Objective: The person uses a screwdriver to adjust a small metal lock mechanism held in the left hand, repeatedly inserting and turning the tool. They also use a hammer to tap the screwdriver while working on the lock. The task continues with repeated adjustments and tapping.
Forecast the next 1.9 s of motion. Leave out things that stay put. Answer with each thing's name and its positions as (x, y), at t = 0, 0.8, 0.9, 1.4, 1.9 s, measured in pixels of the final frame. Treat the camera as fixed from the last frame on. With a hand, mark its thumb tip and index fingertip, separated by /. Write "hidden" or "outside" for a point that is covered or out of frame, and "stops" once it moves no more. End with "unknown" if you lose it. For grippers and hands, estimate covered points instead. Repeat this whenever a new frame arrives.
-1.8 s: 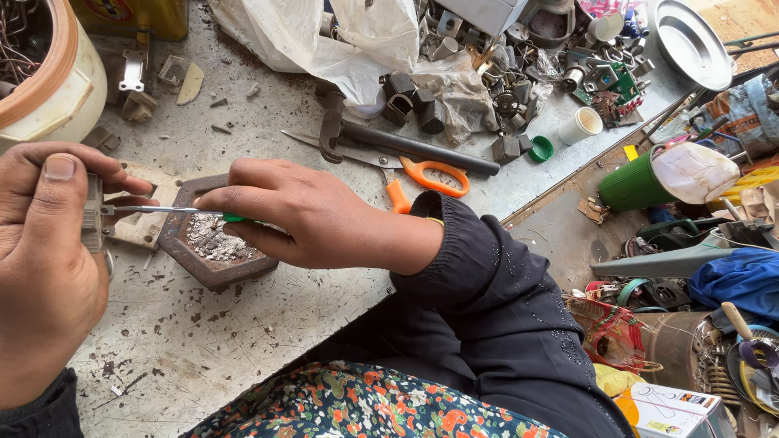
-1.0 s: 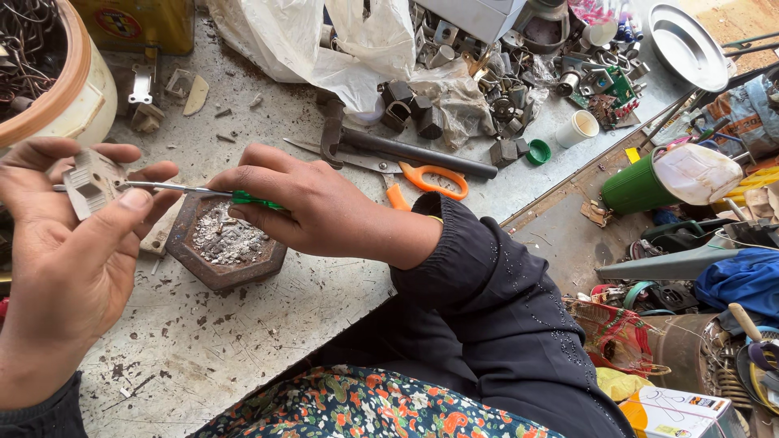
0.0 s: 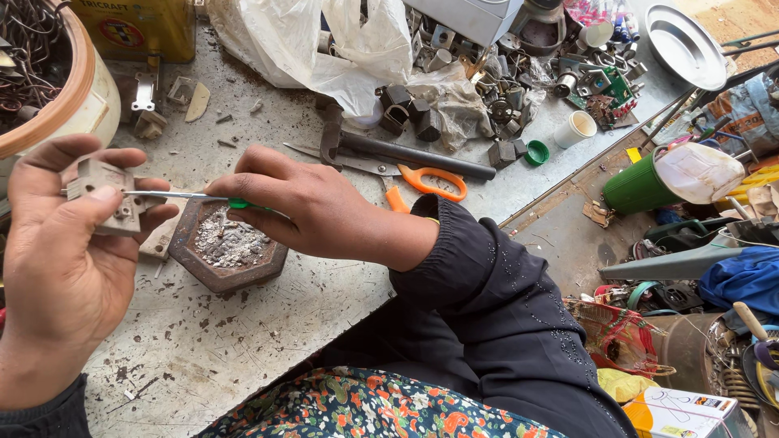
green-handled screwdriver: (219, 198) (214, 210) (209, 218) (219, 218) (218, 221)
small gray-beige lock mechanism block: (105, 197) (75, 219) (71, 227) stops
left hand: (100, 194)/(84, 142) (14, 190)/(61, 176) (2, 194)/(57, 179) (20, 197)/(74, 183) (38, 204)/(85, 190)
right hand: (233, 222)/(206, 191) (233, 226)/(195, 201) (225, 232)/(189, 207) (233, 235)/(196, 210) (231, 237)/(190, 211)

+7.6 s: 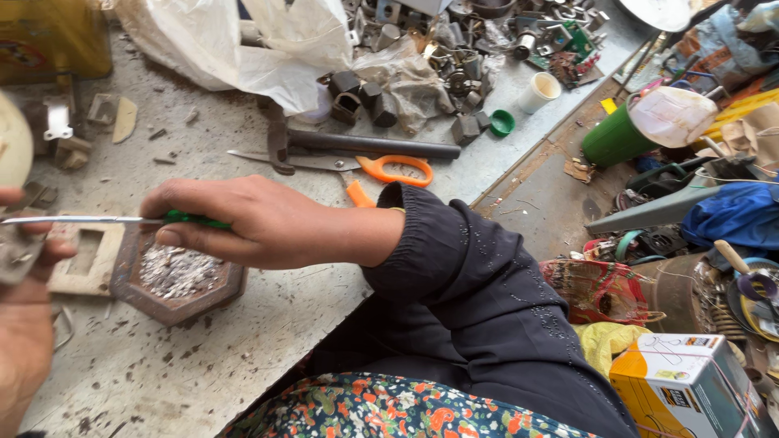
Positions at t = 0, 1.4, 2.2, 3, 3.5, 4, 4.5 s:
green-handled screwdriver: (144, 220) (155, 250) (157, 250) (157, 248) (154, 255) (137, 258) (149, 254)
small gray-beige lock mechanism block: (15, 249) outside outside outside (4, 263) outside outside
left hand: outside/(11, 230) outside outside/(28, 213) outside/(27, 213) outside/(36, 220) outside outside
right hand: (169, 245)/(151, 217) (163, 234)/(159, 261) (164, 239)/(158, 261) (166, 240)/(157, 263) (166, 266)/(140, 249) (150, 275)/(112, 251) (166, 261)/(138, 256)

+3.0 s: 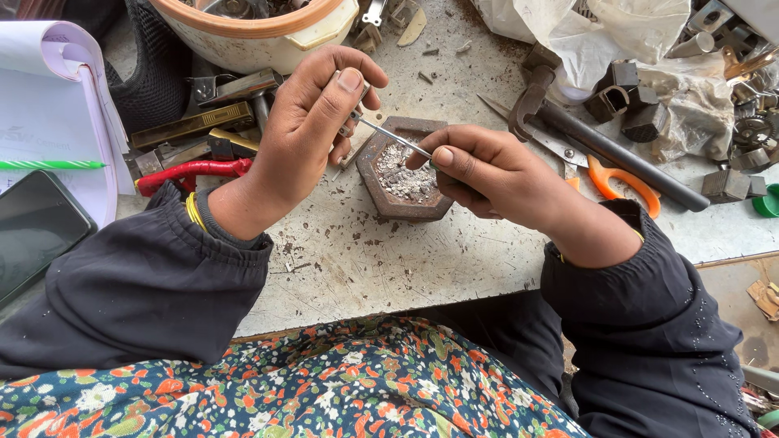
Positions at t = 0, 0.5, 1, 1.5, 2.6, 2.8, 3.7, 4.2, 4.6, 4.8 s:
green-handled screwdriver: (426, 155) (416, 159) (418, 154) (420, 156) (416, 159) (416, 158) (409, 154) (438, 155) (442, 157) (451, 134)
small gray-beige lock mechanism block: (346, 105) (350, 111) (346, 112) (343, 114) (347, 118) (349, 118) (339, 121) (342, 104) (322, 117) (322, 118)
left hand: (348, 76)/(378, 82) (348, 82)/(378, 90) (323, 81)/(358, 83) (321, 81)/(356, 82) (341, 95)/(371, 96) (341, 96)/(367, 96) (330, 102)/(348, 92) (356, 112)/(364, 89) (344, 132)/(343, 104) (322, 121)/(318, 127)
right hand: (441, 152)/(414, 166) (421, 172)/(409, 148) (419, 173)/(405, 139) (432, 168)/(409, 153) (421, 179)/(410, 150) (418, 178)/(408, 147) (416, 174)/(406, 150) (444, 180)/(423, 153) (444, 183)/(428, 154) (453, 167)/(437, 142)

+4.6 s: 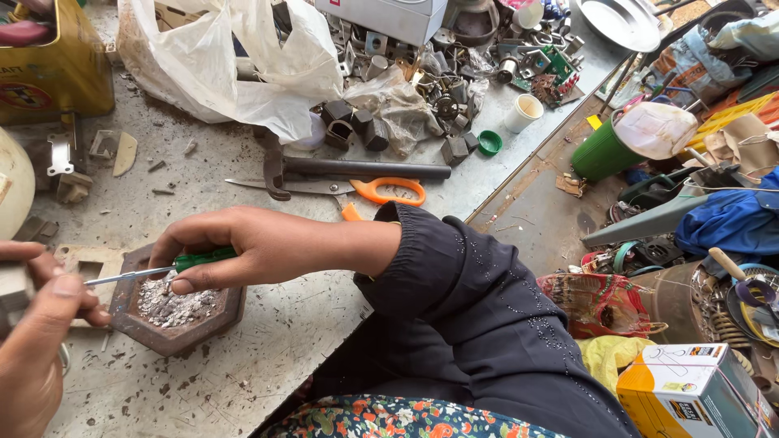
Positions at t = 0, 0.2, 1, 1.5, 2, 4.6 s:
green-handled screwdriver: (168, 269) (154, 248) (147, 263) (143, 279) (151, 292) (136, 315)
small gray-beige lock mechanism block: (15, 297) (10, 299) outside outside outside hidden
left hand: (60, 295)/(40, 266) (36, 291)/(36, 300) (52, 275)/(48, 288) outside outside unknown
right hand: (179, 295)/(157, 271) (171, 279)/(152, 259) (165, 290)/(144, 270) (154, 297)/(129, 282) (165, 306)/(141, 292) (177, 324)/(125, 305)

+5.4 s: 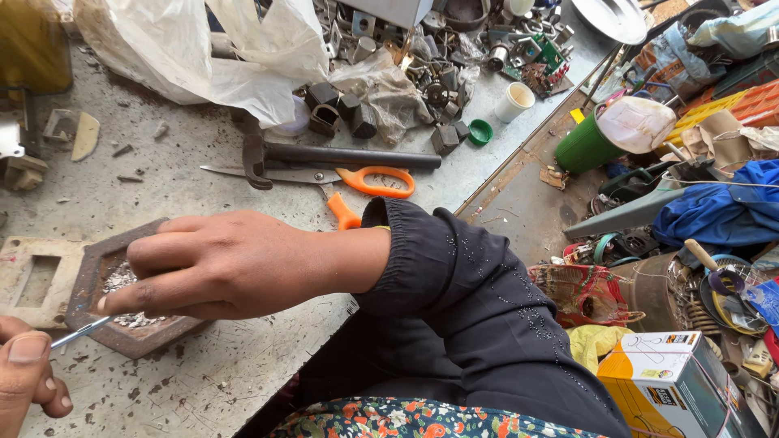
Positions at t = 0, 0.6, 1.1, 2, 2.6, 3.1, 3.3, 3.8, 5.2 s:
green-handled screwdriver: (107, 319) (70, 284) (97, 268) (83, 299) (108, 325) (111, 322) (119, 318) (127, 322) (111, 315)
left hand: (40, 335)/(38, 364) outside outside outside outside outside outside outside outside
right hand: (164, 314)/(111, 310) (99, 305)/(52, 263) (128, 289)/(93, 249) (132, 314)/(60, 286) (143, 331)/(67, 323) (148, 328)/(71, 322) (155, 325)/(89, 317) (159, 325)/(85, 326) (152, 303)/(31, 339)

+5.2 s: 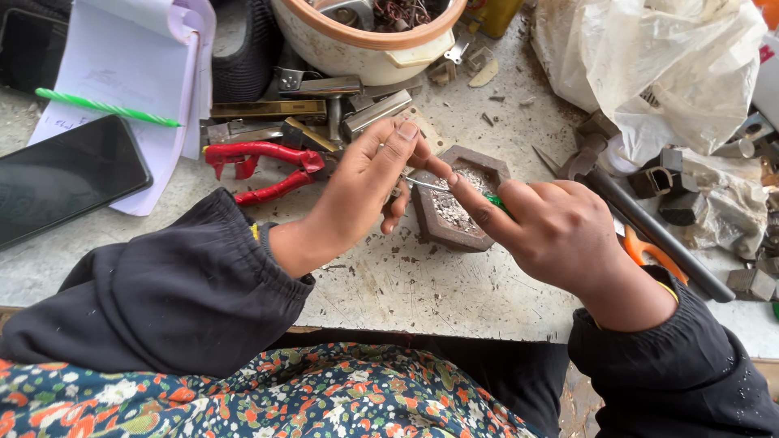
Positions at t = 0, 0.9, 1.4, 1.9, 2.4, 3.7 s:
green-handled screwdriver: (480, 197) (481, 208) (470, 210) (465, 204) (481, 212) (481, 216)
small gray-beige lock mechanism block: (397, 174) (389, 166) (398, 170) (391, 165) (399, 162) (402, 159)
left hand: (403, 124)/(419, 154) (421, 144)/(435, 147) (424, 157)/(431, 159) (417, 141)/(428, 159) (428, 138)/(437, 152) (434, 148)/(439, 151)
right hand: (495, 209)/(447, 175) (490, 225)/(474, 199) (471, 229)/(457, 193) (477, 225)/(453, 185) (478, 231)/(469, 194) (482, 238)/(467, 206)

